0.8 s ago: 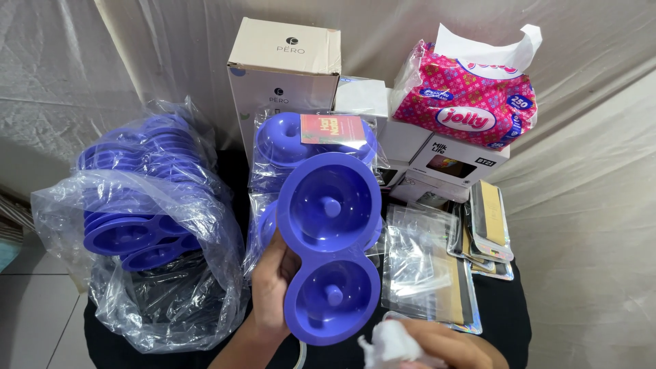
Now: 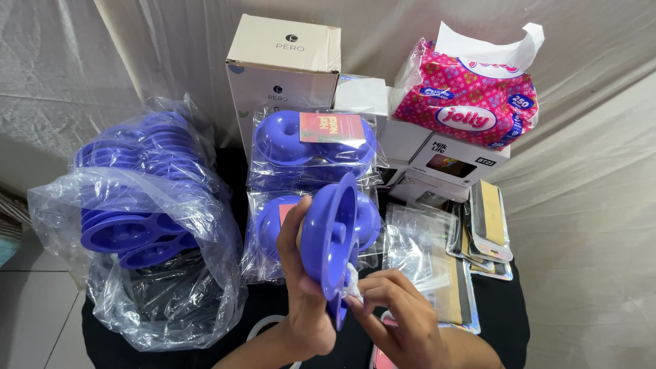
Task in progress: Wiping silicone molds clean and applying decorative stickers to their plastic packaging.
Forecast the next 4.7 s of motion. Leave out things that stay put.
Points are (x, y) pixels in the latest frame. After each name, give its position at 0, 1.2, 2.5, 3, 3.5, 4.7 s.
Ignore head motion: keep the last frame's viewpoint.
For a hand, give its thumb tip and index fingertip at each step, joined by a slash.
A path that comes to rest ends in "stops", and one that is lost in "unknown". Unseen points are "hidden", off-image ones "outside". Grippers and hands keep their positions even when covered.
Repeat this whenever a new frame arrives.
purple two-cavity silicone donut mold: (334, 249) (321, 236) (309, 254) (344, 270) (353, 274) (379, 284)
crumpled white tissue: (352, 282) (401, 302) (408, 237) (375, 268) (378, 312) (394, 278)
left hand: (307, 286)/(304, 208) (281, 218)/(312, 204) (220, 276)/(288, 186) (290, 258)/(354, 217) (302, 242)/(380, 207) (351, 275)/(416, 238)
right hand: (352, 303)/(368, 312) (397, 329)/(399, 316) (399, 270)/(422, 254) (391, 289)/(373, 271) (388, 349)/(384, 324) (384, 358)/(372, 311)

